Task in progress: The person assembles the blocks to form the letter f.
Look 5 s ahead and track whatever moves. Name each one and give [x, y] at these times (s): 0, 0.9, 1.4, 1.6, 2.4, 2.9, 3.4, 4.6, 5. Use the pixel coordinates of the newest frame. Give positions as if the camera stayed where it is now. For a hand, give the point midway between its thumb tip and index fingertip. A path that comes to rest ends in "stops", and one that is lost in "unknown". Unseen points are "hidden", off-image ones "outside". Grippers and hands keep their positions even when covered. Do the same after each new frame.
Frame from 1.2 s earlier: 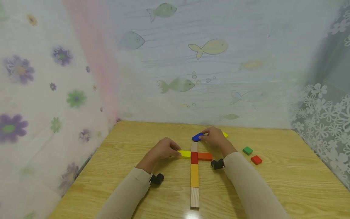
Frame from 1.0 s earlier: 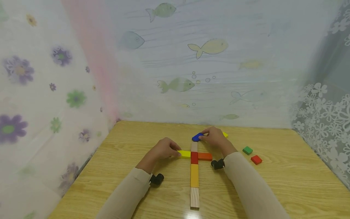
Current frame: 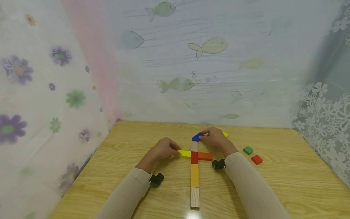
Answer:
right hand: [198, 135] [199, 136] [199, 134] [200, 130] [219, 127] [222, 133] stops

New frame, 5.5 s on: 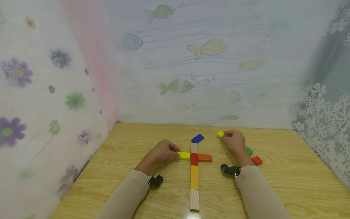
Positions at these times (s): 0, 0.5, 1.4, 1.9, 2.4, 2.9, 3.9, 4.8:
small yellow block: [220, 134] [216, 133] [210, 135] [207, 135] stops
right hand: [221, 135] [216, 134] [211, 135] [207, 136] [207, 136] [207, 135] [208, 135] [221, 133]

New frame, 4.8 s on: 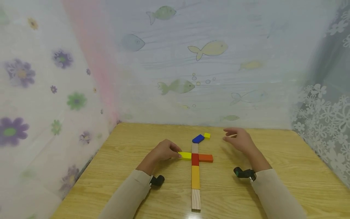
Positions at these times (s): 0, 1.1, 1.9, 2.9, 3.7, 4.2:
right hand: [222, 134] [243, 144] [248, 149] [246, 150] stops

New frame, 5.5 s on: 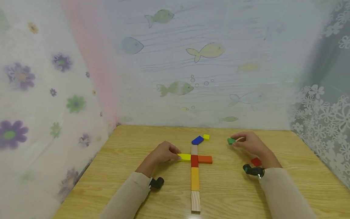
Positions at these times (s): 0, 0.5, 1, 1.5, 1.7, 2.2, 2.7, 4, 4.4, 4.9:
small green block: [231, 141] [225, 140] [219, 140] [215, 141] stops
right hand: [230, 141] [223, 140] [218, 139] [215, 140] [214, 139] [214, 141] [214, 141] [221, 141] [233, 145] [249, 150]

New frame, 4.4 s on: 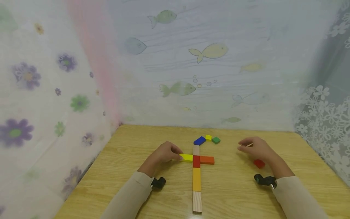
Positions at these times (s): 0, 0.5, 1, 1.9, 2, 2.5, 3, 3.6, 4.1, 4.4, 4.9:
small red block: [259, 164] [259, 164] [259, 164] [259, 164] [259, 164] [259, 162] [258, 161] [257, 158] [253, 150] [245, 147] [236, 144]
right hand: [236, 146] [252, 151] [256, 154] [257, 159] [257, 160] [257, 161] [257, 159] [255, 158] [250, 151] [243, 148] [234, 145]

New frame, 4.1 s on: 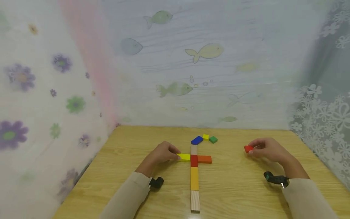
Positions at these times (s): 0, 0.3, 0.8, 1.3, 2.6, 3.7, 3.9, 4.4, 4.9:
small red block: [249, 148] [241, 146] [233, 143] [228, 143] [220, 144] [218, 144] stops
right hand: [246, 149] [239, 146] [231, 144] [226, 143] [218, 144] stops

